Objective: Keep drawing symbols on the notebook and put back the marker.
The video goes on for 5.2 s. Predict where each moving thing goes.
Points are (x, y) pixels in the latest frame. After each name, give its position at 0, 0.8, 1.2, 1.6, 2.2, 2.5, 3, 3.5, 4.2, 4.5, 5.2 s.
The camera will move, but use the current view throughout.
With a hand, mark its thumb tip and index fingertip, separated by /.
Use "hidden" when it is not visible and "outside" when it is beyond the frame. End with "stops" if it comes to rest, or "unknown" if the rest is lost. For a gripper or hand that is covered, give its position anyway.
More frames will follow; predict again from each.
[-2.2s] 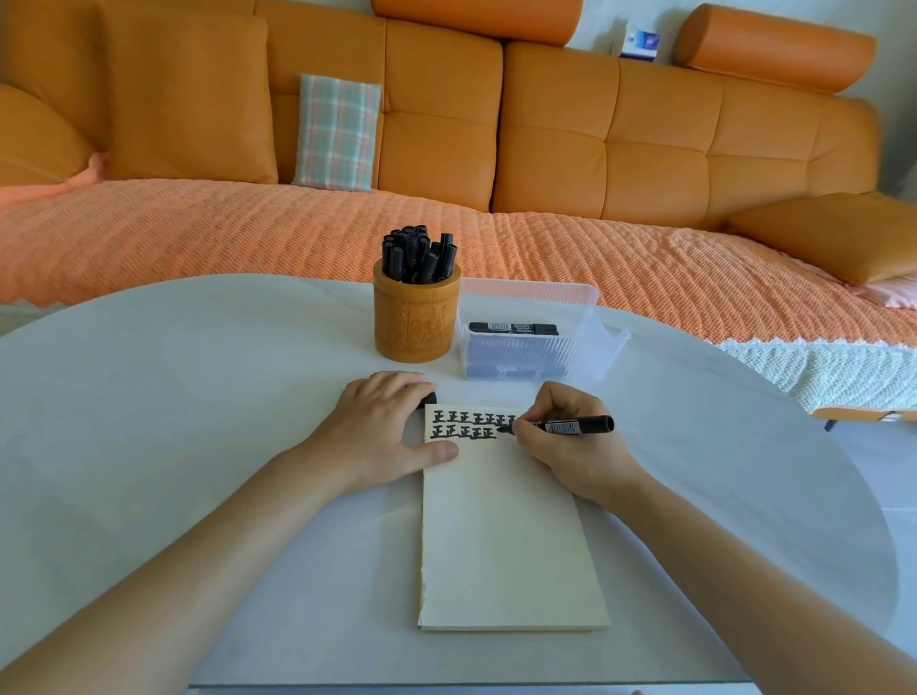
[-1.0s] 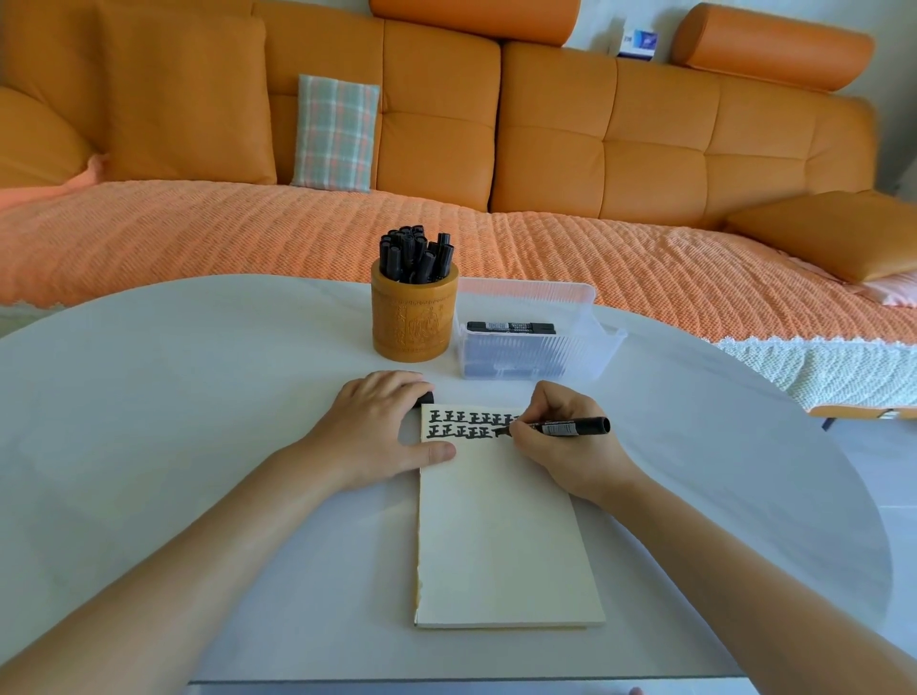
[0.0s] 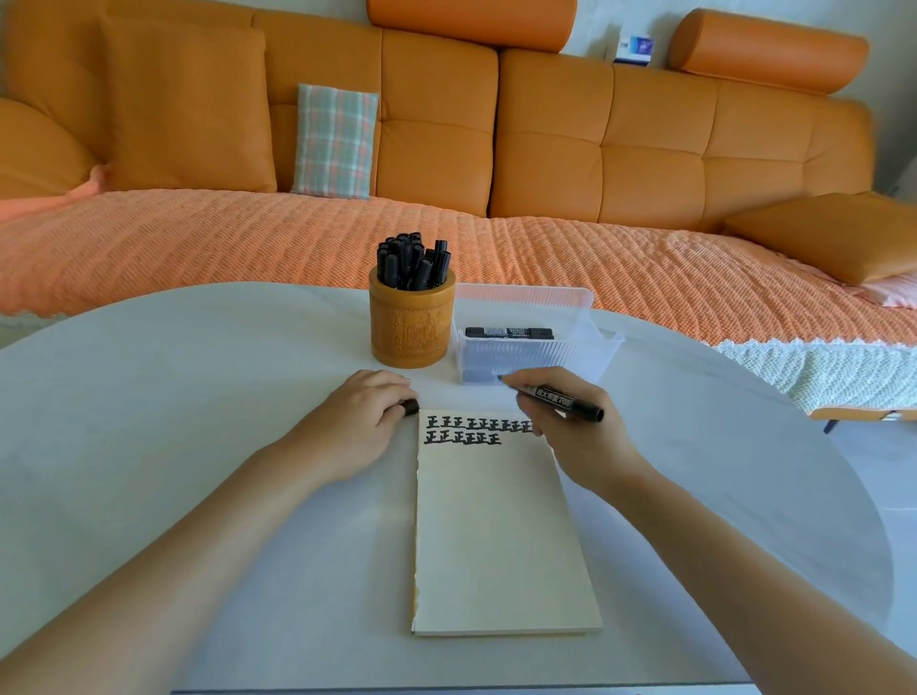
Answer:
black marker: (553, 398) (485, 389) (472, 402) (466, 403) (504, 287) (475, 221) (431, 250) (427, 256) hidden hidden hidden
black marker cap: (410, 407) (414, 375) (428, 393) (448, 399) hidden hidden hidden hidden hidden hidden hidden
black marker: hidden hidden hidden hidden hidden hidden hidden hidden (489, 332) (494, 335) (484, 352)
left hand: (401, 399)/(417, 388) (419, 387)/(425, 374) (437, 401)/(447, 391) (449, 401)/(463, 396) (403, 271)/(384, 220) (428, 267)/(396, 214) (399, 239)/(401, 211) (413, 246)/(386, 199) (430, 299)/(435, 297) (402, 404)/(409, 382) (414, 388)/(425, 352)
right hand: (525, 401)/(510, 383) (517, 389)/(478, 380) (502, 399)/(471, 389) (485, 401)/(488, 428) (507, 285)/(504, 275) (481, 218)/(480, 204) (422, 269)/(426, 267) (423, 260)/(427, 226) (520, 313)/(494, 325) (528, 332)/(513, 346) (489, 350)/(492, 365)

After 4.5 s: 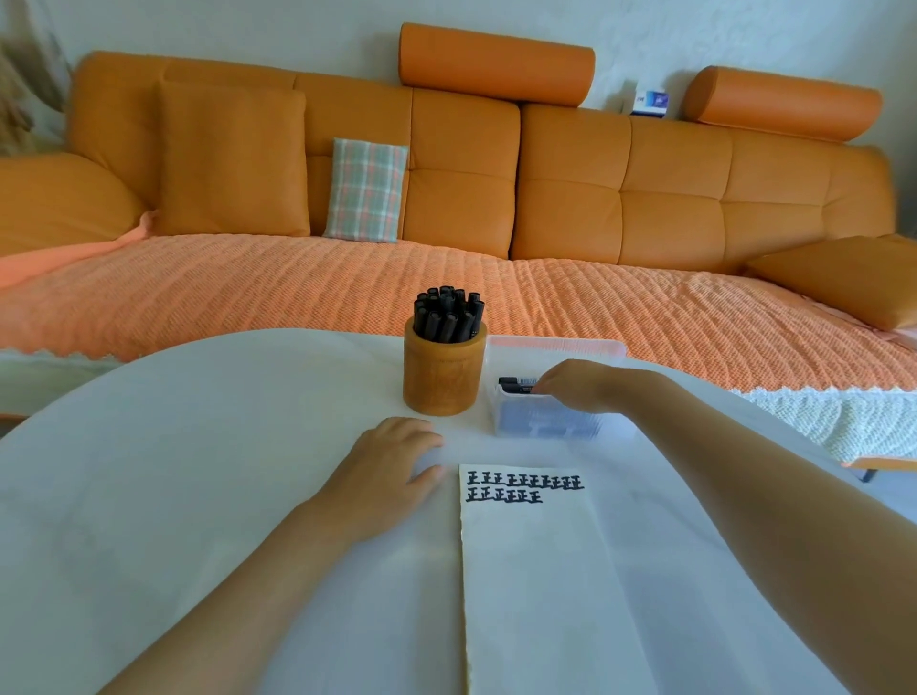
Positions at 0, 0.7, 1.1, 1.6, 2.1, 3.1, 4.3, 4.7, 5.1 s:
black marker: (527, 388) (527, 414) (522, 464) (565, 423) (525, 458) (579, 461) (611, 493) stops
black marker cap: hidden hidden hidden hidden (501, 454) (448, 461) hidden hidden hidden
left hand: (443, 463)/(446, 437) (455, 446)/(465, 410) (489, 457)/(495, 448) (520, 460)/(515, 462) (517, 459)/(516, 453) (446, 460)/(445, 454) (493, 524)/(484, 460) stops
right hand: (562, 386)/(546, 398) (532, 412)/(534, 426) (538, 484)/(531, 455) (561, 399)/(544, 391) (523, 457)/(516, 467) (591, 464)/(553, 431) (566, 488)/(598, 498) stops

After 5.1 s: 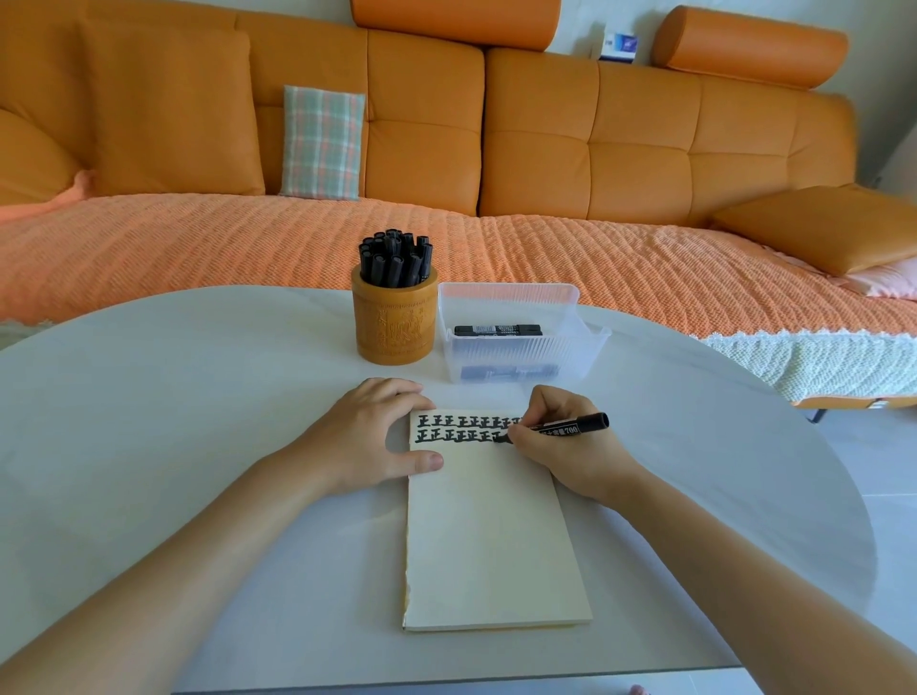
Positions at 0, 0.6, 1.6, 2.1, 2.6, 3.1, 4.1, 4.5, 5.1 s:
black marker: (556, 427) (566, 408) (489, 391) (470, 407) (454, 373) (461, 222) hidden hidden hidden
black marker cap: hidden hidden (422, 381) (450, 406) hidden hidden hidden hidden hidden
left hand: (439, 459)/(436, 405) (440, 445)/(436, 389) (412, 388)/(421, 374) (438, 402)/(444, 407) (449, 369)/(465, 358) (422, 277)/(373, 197) (402, 275)/(369, 210) (388, 347)/(391, 343) (405, 402)/(413, 383)
right hand: (512, 429)/(540, 436) (526, 407)/(536, 408) (505, 391)/(482, 378) (474, 406)/(469, 417) (470, 387)/(454, 399) (471, 216)/(470, 203) (439, 274)/(431, 233) (493, 331)/(484, 337) (483, 326)/(483, 341)

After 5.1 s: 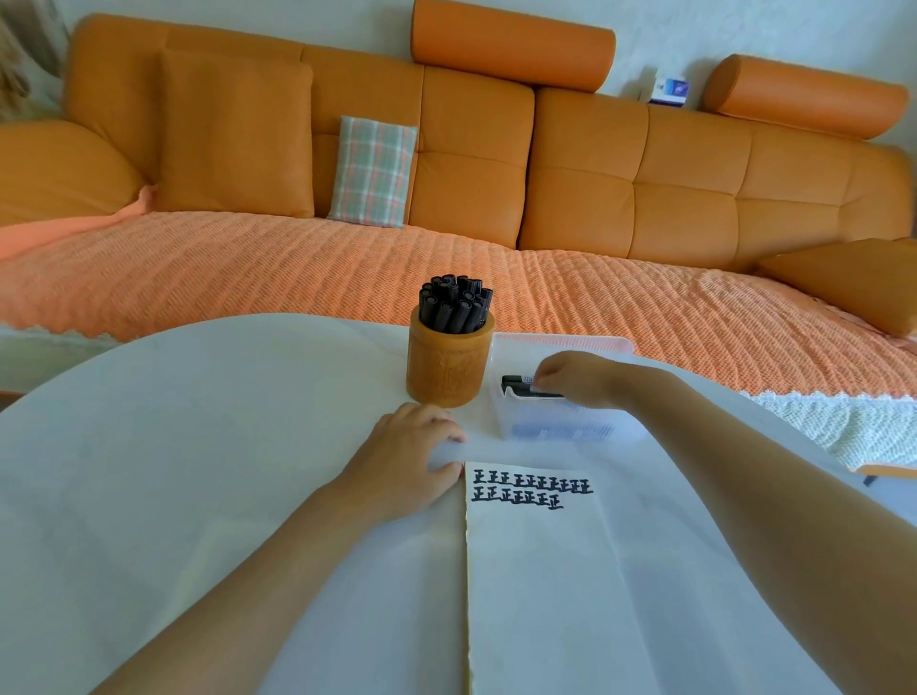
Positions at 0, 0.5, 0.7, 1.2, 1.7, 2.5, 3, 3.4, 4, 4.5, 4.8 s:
black marker: (536, 390) (517, 419) (515, 462) (523, 464) (566, 450) (640, 492) (632, 497) (636, 499) (636, 499) (652, 489) (623, 458)
black marker cap: hidden hidden hidden (504, 462) (470, 450) (489, 462) (489, 462) (490, 463) (489, 463) (487, 463) (461, 459)
left hand: (460, 458)/(468, 435) (496, 424)/(500, 375) (512, 464)/(511, 453) (520, 470)/(518, 459) (475, 454)/(473, 443) (506, 524)/(500, 449) (506, 526)/(499, 449) (506, 527)/(500, 450) (507, 527)/(498, 449) (508, 506)/(497, 450) (451, 450)/(466, 443)
right hand: (541, 379)/(539, 394) (522, 412)/(529, 430) (518, 460)/(514, 466) (528, 463)/(518, 465) (596, 454)/(572, 474) (590, 489)/(609, 502) (583, 494)/(611, 506) (588, 498)/(613, 508) (585, 500)/(609, 513) (600, 487)/(619, 495) (612, 457)/(580, 422)

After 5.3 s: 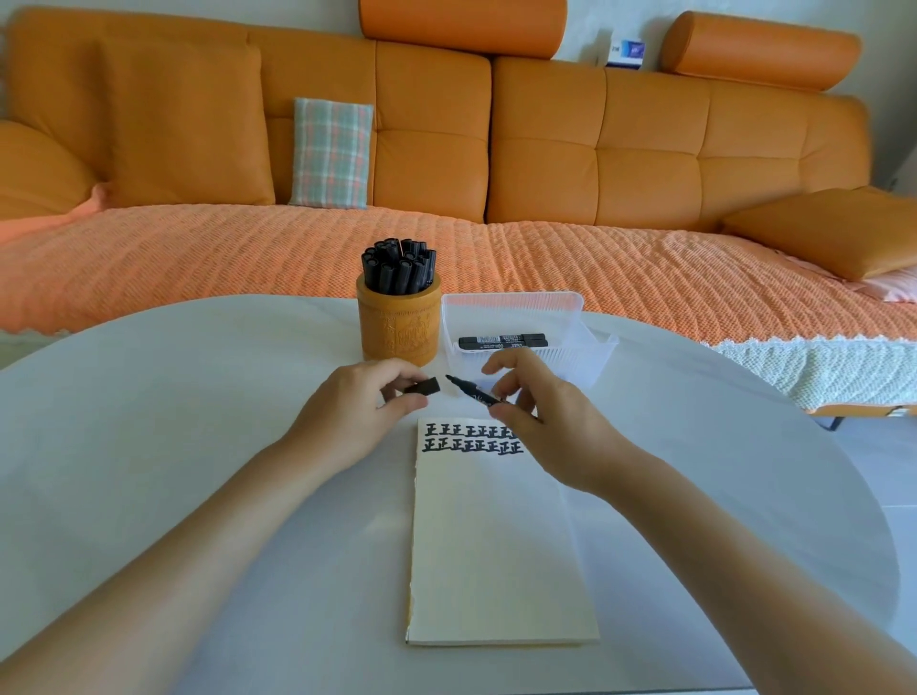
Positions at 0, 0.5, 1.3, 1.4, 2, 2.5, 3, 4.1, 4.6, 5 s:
black marker: (479, 393) (481, 405) (457, 386) (451, 369) (450, 230) (418, 238) hidden hidden hidden hidden
black marker: (503, 341) (503, 341) (503, 341) (503, 341) (503, 341) (503, 341) (503, 341) (479, 358) (487, 343) (481, 346)
left hand: (422, 396)/(428, 376) (430, 401)/(445, 390) (444, 375)/(461, 368) (438, 345)/(449, 319) (413, 275)/(385, 220) (405, 278)/(378, 221) (405, 286)/(375, 225) (430, 378)/(435, 328) (443, 383)/(447, 340) (428, 360)/(435, 333)
right hand: (500, 400)/(486, 382) (494, 402)/(472, 391) (471, 391)/(446, 397) (472, 379)/(458, 392) (451, 231)/(456, 207) (413, 228)/(420, 237) (426, 245)/(434, 255) (482, 350)/(471, 360) (485, 362)/(475, 354) (471, 343)/(457, 345)

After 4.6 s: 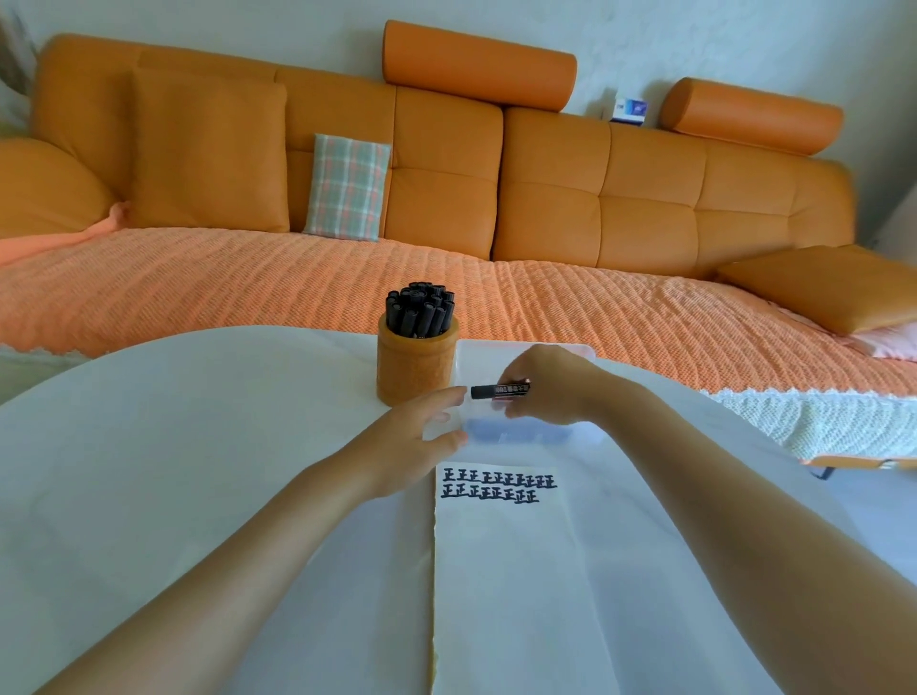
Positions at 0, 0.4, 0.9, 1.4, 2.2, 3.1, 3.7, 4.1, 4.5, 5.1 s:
black marker: (507, 390) (505, 397) (507, 433) (522, 461) (538, 465) (608, 471) (600, 487) (602, 489) (605, 486) (609, 484)
black marker cap: hidden hidden hidden (502, 461) (492, 451) (450, 456) stops
left hand: (466, 430)/(469, 387) (456, 410)/(464, 383) (484, 448)/(492, 436) (519, 468)/(521, 450) (490, 451)/(493, 448) (477, 517)/(465, 441) (482, 521)/(465, 445) stops
right hand: (505, 410)/(496, 401) (497, 394)/(484, 396) (537, 433)/(557, 412) (521, 469)/(523, 477) (529, 467)/(522, 436) (577, 481)/(574, 477) (559, 490)/(581, 496) (564, 495)/(586, 500) stops

